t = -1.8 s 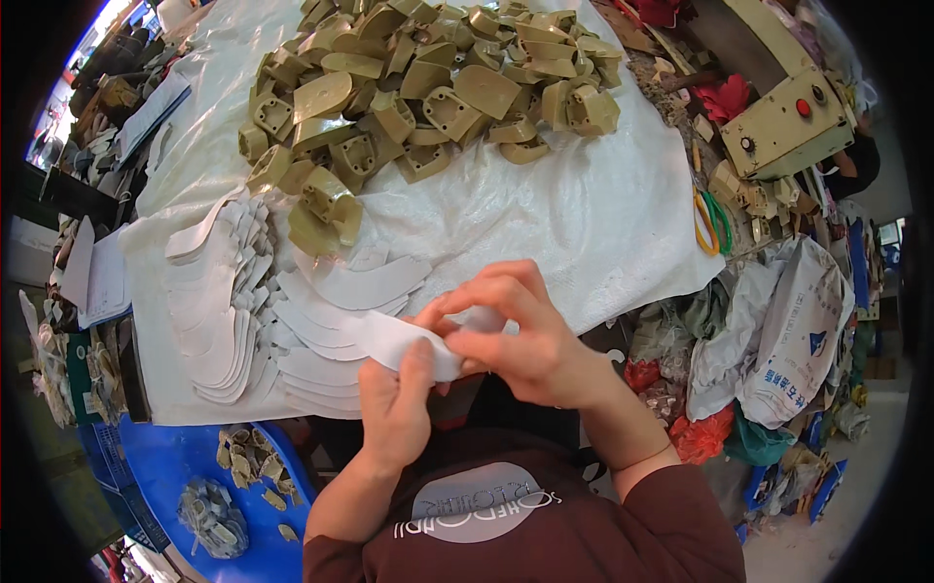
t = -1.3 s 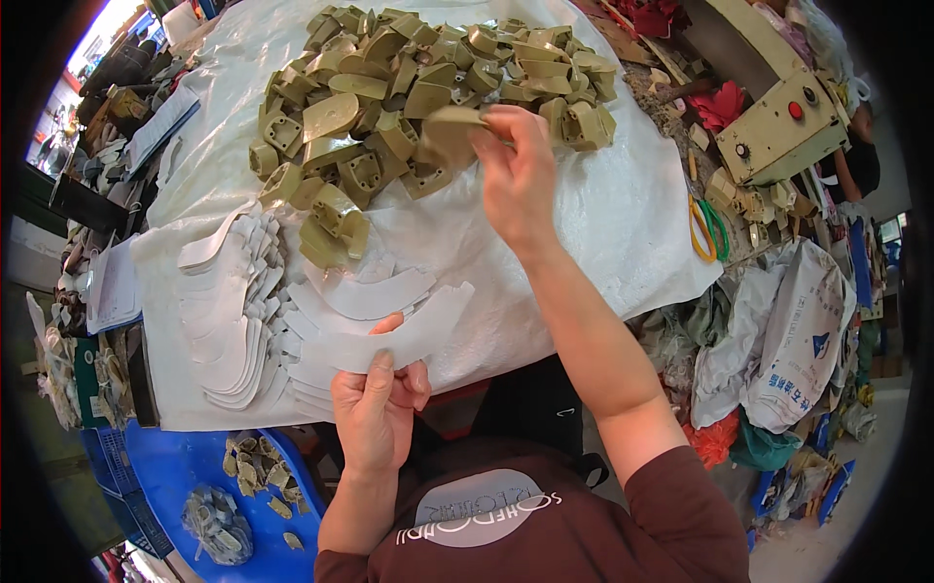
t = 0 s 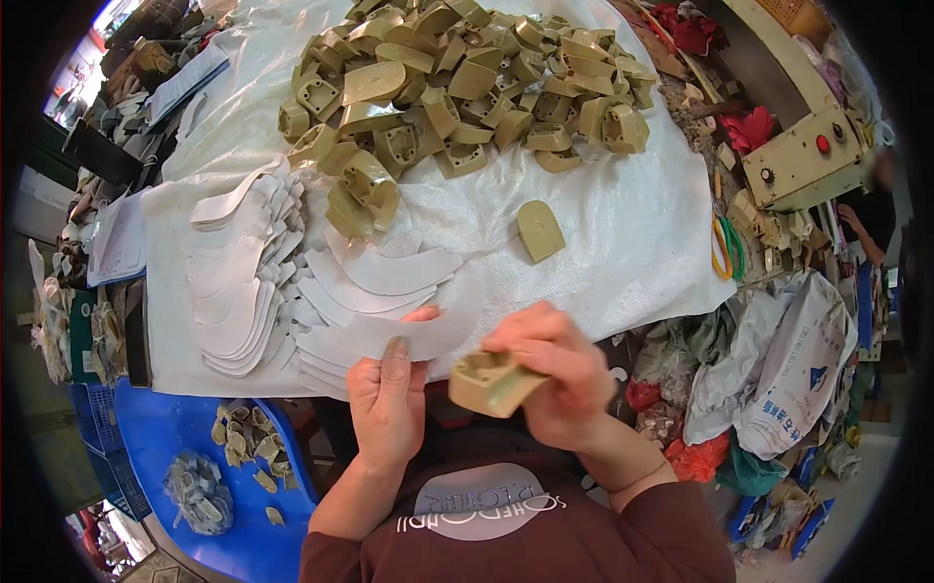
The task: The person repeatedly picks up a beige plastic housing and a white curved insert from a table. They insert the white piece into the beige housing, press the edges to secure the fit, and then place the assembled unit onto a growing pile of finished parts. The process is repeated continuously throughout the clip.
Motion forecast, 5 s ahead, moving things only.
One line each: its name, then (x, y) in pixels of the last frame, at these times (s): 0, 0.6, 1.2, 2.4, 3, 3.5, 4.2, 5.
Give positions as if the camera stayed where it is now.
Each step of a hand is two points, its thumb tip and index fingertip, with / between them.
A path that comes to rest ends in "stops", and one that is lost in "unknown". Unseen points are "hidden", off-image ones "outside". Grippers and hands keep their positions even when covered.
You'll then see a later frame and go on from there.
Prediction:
beige plastic heel block: (493, 383) (457, 372) (455, 342) (408, 352) (465, 365) (475, 385) (473, 358) (503, 347)
white curved strip with gold face: (397, 338) (402, 358) (425, 352) (413, 312) (480, 351) (492, 383) (466, 354) (474, 350)
left hand: (394, 342)/(424, 312) (411, 363)/(437, 327) (420, 358)/(427, 334) (410, 373)/(402, 379) (457, 387)/(457, 391) (470, 394)/(452, 399) (474, 368)/(460, 358) (481, 409)/(463, 339)
right hand: (500, 366)/(527, 342) (466, 362)/(472, 360) (476, 375)/(457, 356) (478, 397)/(476, 363) (504, 363)/(477, 345) (490, 383)/(466, 330) (478, 365)/(482, 343) (497, 394)/(503, 307)

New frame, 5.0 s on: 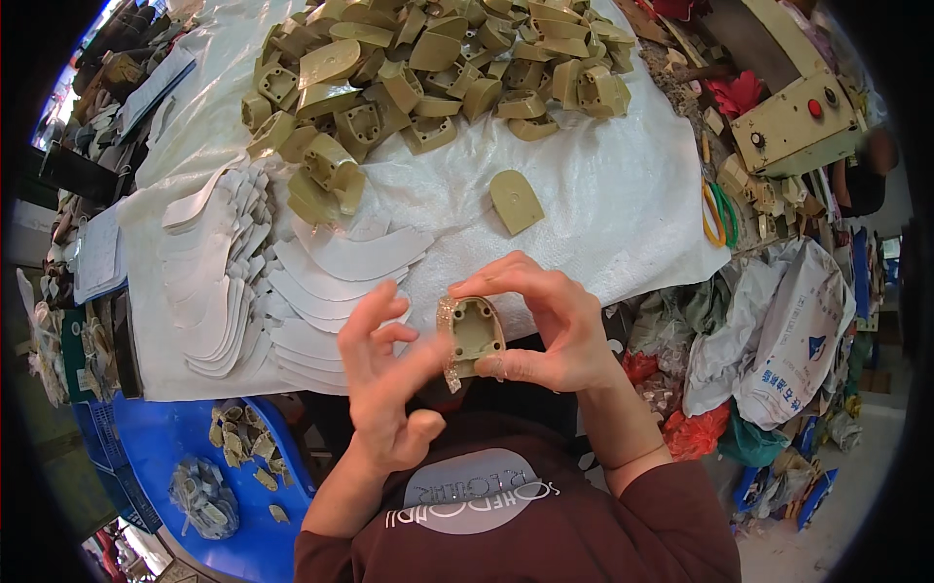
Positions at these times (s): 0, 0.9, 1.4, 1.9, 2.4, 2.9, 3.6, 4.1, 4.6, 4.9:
beige plastic heel block: (474, 331) (432, 360) (423, 346) (457, 345) (458, 353) (456, 343) (332, 381) (230, 427) hidden hidden
white curved strip with gold face: (447, 335) (416, 328) (403, 313) (444, 320) (448, 328) (457, 308) (334, 363) hidden hidden hidden
white curved strip with gold face: (362, 258) (362, 258) (362, 258) (362, 258) (362, 258) (362, 258) (362, 258) (329, 261) (391, 257) (533, 267)
left hand: (458, 398)/(433, 324) (401, 360)/(384, 282) (352, 363)/(387, 273) (478, 377)/(438, 310) (465, 368)/(437, 323) (472, 341)/(433, 337) (356, 383)/(301, 372) (229, 420)/(205, 407) (337, 293)/(313, 235) (415, 330)/(420, 261)
right hand: (476, 380)/(474, 287) (453, 369)/(416, 324) (473, 351)/(424, 294) (473, 338)/(463, 301) (473, 315)/(460, 315) (477, 307)/(449, 301) (412, 327)/(401, 289) (370, 271)/(349, 252) (452, 248)/(442, 237) (550, 274)/(548, 264)

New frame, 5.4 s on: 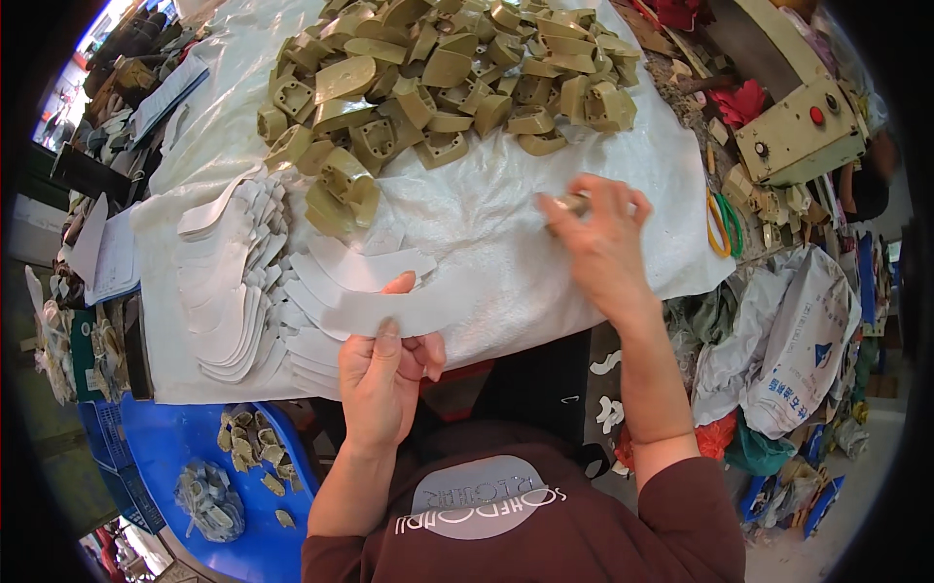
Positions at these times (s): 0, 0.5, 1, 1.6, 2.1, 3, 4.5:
beige plastic heel block: (566, 210) (477, 365) (446, 366) (433, 338) (448, 335) (445, 330) (449, 365)
white curved strip with gold face: (398, 310) (400, 328) (382, 350) (400, 347) (422, 340) (416, 333) (451, 395)
left hand: (391, 316)/(411, 276) (382, 333)/(415, 303) (398, 353)/(431, 318) (399, 350)/(407, 330) (430, 353)/(420, 325) (423, 354)/(409, 309) (441, 356)/(421, 356)
right hand: (568, 231)/(545, 208) (483, 353)/(502, 329) (451, 360)/(454, 355) (461, 362)/(444, 345) (464, 353)/(447, 329) (450, 357)/(443, 325) (458, 383)/(442, 359)

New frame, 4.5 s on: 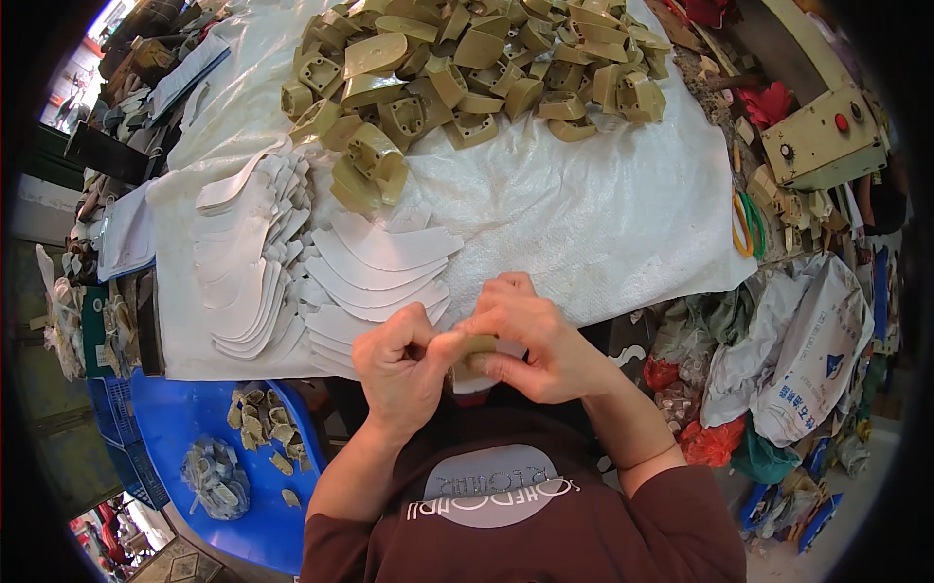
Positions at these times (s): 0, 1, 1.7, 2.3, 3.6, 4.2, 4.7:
beige plastic heel block: (471, 348) (481, 351) (493, 350) (487, 328) (479, 353) (461, 339) (455, 327)
white curved strip with gold face: (473, 379) (503, 327) (508, 351) (486, 323) (466, 325) (444, 308) (440, 292)
left hand: (463, 339)/(443, 338) (471, 368)/(469, 372) (493, 367)/(469, 379) (490, 337)/(473, 326) (454, 356)/(460, 274) (440, 325)/(428, 262) (371, 332)/(424, 256)
right hand: (479, 367)/(464, 341) (540, 322)/(502, 317) (502, 366)/(478, 297) (496, 333)/(495, 314) (498, 337)/(479, 307) (483, 350)/(446, 303) (521, 315)/(462, 282)

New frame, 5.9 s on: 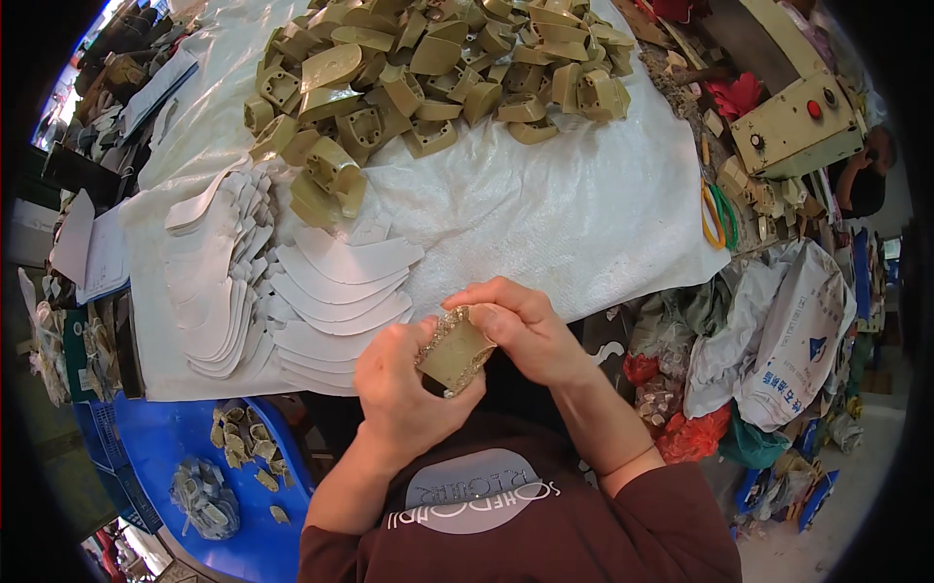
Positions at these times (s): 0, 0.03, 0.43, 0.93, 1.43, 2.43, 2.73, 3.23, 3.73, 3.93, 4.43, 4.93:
beige plastic heel block: (455, 353) (454, 350) (448, 346) (226, 444) hidden hidden hidden hidden hidden hidden hidden hidden
beige plastic heel block: (350, 189) (350, 189) (350, 189) (350, 189) (350, 189) (358, 152) (507, 144) (431, 356) (422, 353) (420, 339) (419, 320) (438, 369)
beige plastic heel block: (327, 163) (327, 163) (327, 163) (327, 163) (327, 163) (298, 142) (309, 138) stops
white curved strip with gold face: (356, 262) (356, 262) (356, 262) (356, 262) (348, 260) (308, 323) (321, 321) (362, 327) (358, 348) (357, 336) (400, 327) hidden
left hand: (467, 361)/(429, 329) (469, 356)/(431, 330) (464, 343)/(423, 333) (238, 439)/(212, 441) (325, 337)/(319, 309) (294, 319)/(320, 281) (330, 323)/(353, 287) (368, 339)/(408, 299) (371, 356)/(401, 302) (362, 354)/(387, 304) (406, 342)/(402, 314) (437, 356)/(412, 353)
right hand: (472, 310)/(448, 311) (471, 308)/(447, 307) (461, 323)/(433, 294) (394, 274)/(384, 251) (396, 270)/(389, 271) (380, 174)/(362, 168) (498, 163)/(503, 127) (442, 342)/(446, 334) (432, 341)/(430, 331) (438, 331)/(428, 318) (458, 339)/(427, 316) (453, 378)/(427, 358)

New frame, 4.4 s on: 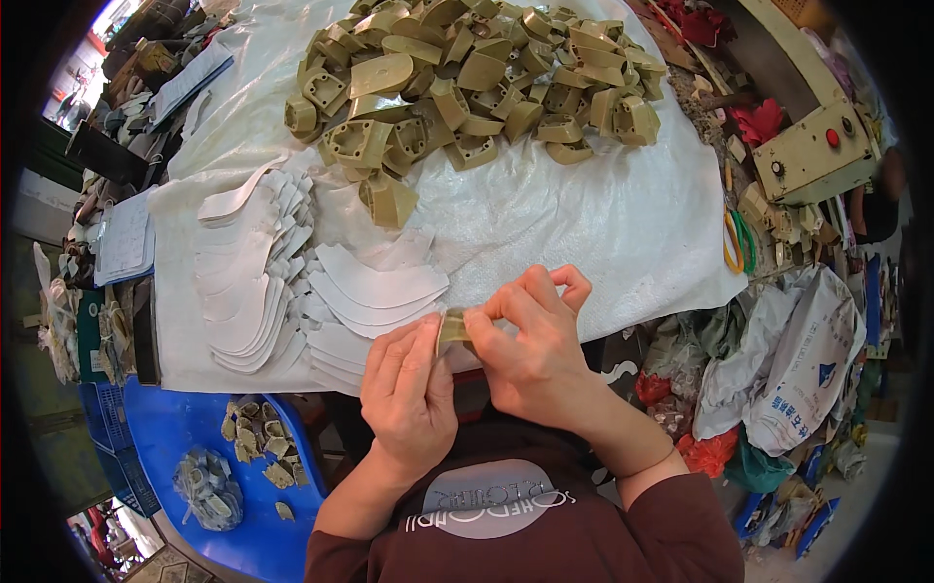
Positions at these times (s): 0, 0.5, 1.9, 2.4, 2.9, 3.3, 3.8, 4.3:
beige plastic heel block: (457, 329) (473, 378) (467, 358) (480, 361) (472, 353) (482, 351) (474, 372) (479, 394)
white curved strip with gold face: (439, 335) hidden (491, 366) (492, 352) (467, 348) (467, 357) (460, 351) hidden
left hand: (443, 350)/(442, 322) (473, 365)/(449, 361) (462, 377)/(463, 380) (473, 372)/(461, 364) (479, 360)/(463, 352) (479, 371)/(475, 369) (464, 371)/(459, 304) (445, 381)/(441, 299)
right hand: (491, 349)/(466, 326) (485, 387)/(464, 366) (516, 365)/(479, 331) (486, 341)/(471, 309) (479, 349)/(484, 336) (506, 365)/(493, 301) (481, 398)/(478, 326) (464, 373)/(454, 363)

